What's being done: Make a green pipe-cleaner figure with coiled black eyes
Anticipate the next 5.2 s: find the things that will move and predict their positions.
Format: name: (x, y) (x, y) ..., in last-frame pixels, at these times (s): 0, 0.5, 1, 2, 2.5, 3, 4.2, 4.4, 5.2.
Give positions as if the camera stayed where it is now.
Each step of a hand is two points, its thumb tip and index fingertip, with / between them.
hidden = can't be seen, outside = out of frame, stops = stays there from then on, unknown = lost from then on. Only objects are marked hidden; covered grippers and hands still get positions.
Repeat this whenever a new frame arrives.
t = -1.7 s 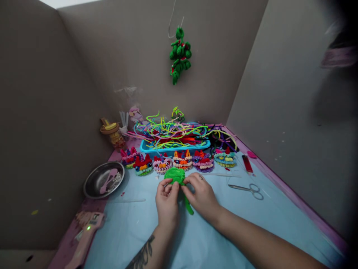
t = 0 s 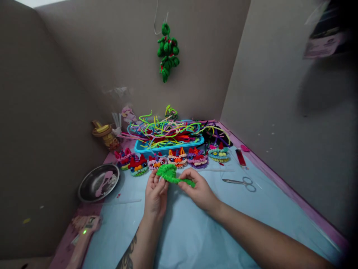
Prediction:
green pipe-cleaner figure: (168, 174) (169, 173) (171, 175) (173, 186) (177, 188) (187, 171) (162, 160) stops
left hand: (165, 178)/(158, 170) (166, 180)/(157, 172) (165, 185)/(162, 170) (166, 185)/(167, 176) (168, 183)/(169, 177) (167, 178)/(170, 176) (161, 165)/(156, 162) (157, 164)/(156, 162) (159, 167)/(152, 163)
right hand: (180, 182)/(182, 180) (180, 178)/(184, 176) (179, 179)/(185, 177) (182, 179)/(180, 176) (184, 176)/(186, 177) (195, 162)/(197, 163) (168, 168)/(165, 166) (170, 165)/(167, 163) (171, 164)/(169, 163)

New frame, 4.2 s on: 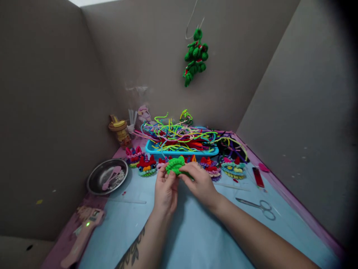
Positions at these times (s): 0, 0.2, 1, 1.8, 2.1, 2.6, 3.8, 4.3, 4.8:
left hand: (174, 170)/(168, 165) (170, 168)/(168, 165) (171, 171)/(164, 166) (175, 175)/(165, 164) (180, 178)/(166, 164) (180, 174)/(166, 166) (166, 168)/(162, 165) (169, 170)/(165, 164) (174, 172)/(162, 164)
right hand: (181, 174)/(177, 172) (183, 172)/(180, 169) (185, 171)/(182, 169) (183, 174)/(180, 176) (183, 175)/(180, 176) (182, 176)/(183, 172) (182, 171)/(183, 170) (186, 167)/(188, 166) (185, 169)/(187, 164)

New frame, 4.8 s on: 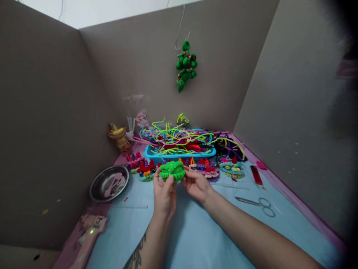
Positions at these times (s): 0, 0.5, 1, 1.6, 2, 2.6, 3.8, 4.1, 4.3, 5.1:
green pipe-cleaner figure: (172, 172) (172, 170) (172, 169) (172, 171) (171, 172) (172, 172) (181, 171) (187, 186) (190, 190) (183, 182)
left hand: (172, 175)/(161, 168) (165, 175)/(165, 165) (165, 175)/(165, 166) (164, 175)/(163, 165) (163, 175)/(162, 164) (164, 175)/(163, 165) (185, 183)/(170, 167) (167, 176)/(172, 166) (183, 182)/(185, 187) (179, 181)/(180, 183)
right hand: (183, 172)/(184, 167) (183, 169)/(184, 168) (182, 169)/(182, 168) (182, 171)/(183, 169) (185, 173)/(179, 173) (185, 176)/(179, 172) (191, 164)/(192, 161) (189, 181)/(189, 177) (193, 186)/(189, 184) (187, 177)/(184, 178)

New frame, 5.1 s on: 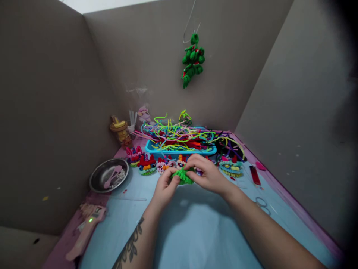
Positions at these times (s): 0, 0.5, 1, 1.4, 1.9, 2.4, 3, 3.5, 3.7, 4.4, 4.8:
left hand: (179, 176)/(180, 178) (178, 173)/(178, 169) (178, 173)/(179, 171) (177, 172)/(178, 170) (178, 172)/(178, 170) (178, 173)/(178, 171) (177, 172)/(178, 171) (180, 176)/(182, 175) (180, 177)/(182, 178) (180, 177)/(179, 178) (180, 176)/(178, 177)

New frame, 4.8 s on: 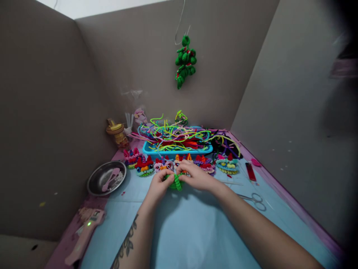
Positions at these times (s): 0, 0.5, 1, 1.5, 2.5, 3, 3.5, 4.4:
green pipe-cleaner figure: (176, 182) (176, 178) (175, 179) (175, 180) (176, 186) (176, 188) (176, 190) (175, 185)
right hand: (181, 177)/(178, 177) (181, 175)/(174, 168) (180, 175)/(176, 174) (179, 174)/(174, 174) (180, 178)/(181, 183) (178, 184)/(181, 184) (182, 187)/(184, 191) (175, 176)/(178, 182)

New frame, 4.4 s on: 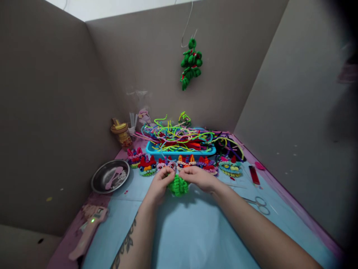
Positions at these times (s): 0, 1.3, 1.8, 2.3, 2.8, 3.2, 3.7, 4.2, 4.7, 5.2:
green pipe-cleaner figure: (178, 185) (176, 165) (173, 164) (175, 165) (173, 165) (173, 164) stops
left hand: (176, 173)/(173, 175) (177, 173)/(170, 161) (172, 170)/(167, 164) (174, 171)/(169, 164) (174, 171)/(166, 163) (173, 171)/(167, 164) (170, 170)/(166, 165) (174, 171)/(164, 161) stops
right hand: (179, 176)/(182, 182) (178, 174)/(183, 168) (185, 167)/(184, 164) (184, 170)/(181, 166) (183, 170)/(181, 170) (183, 169)/(181, 168) (184, 167)/(184, 167) (184, 167)/(184, 169) (182, 167)/(183, 165) (184, 167)/(185, 165)

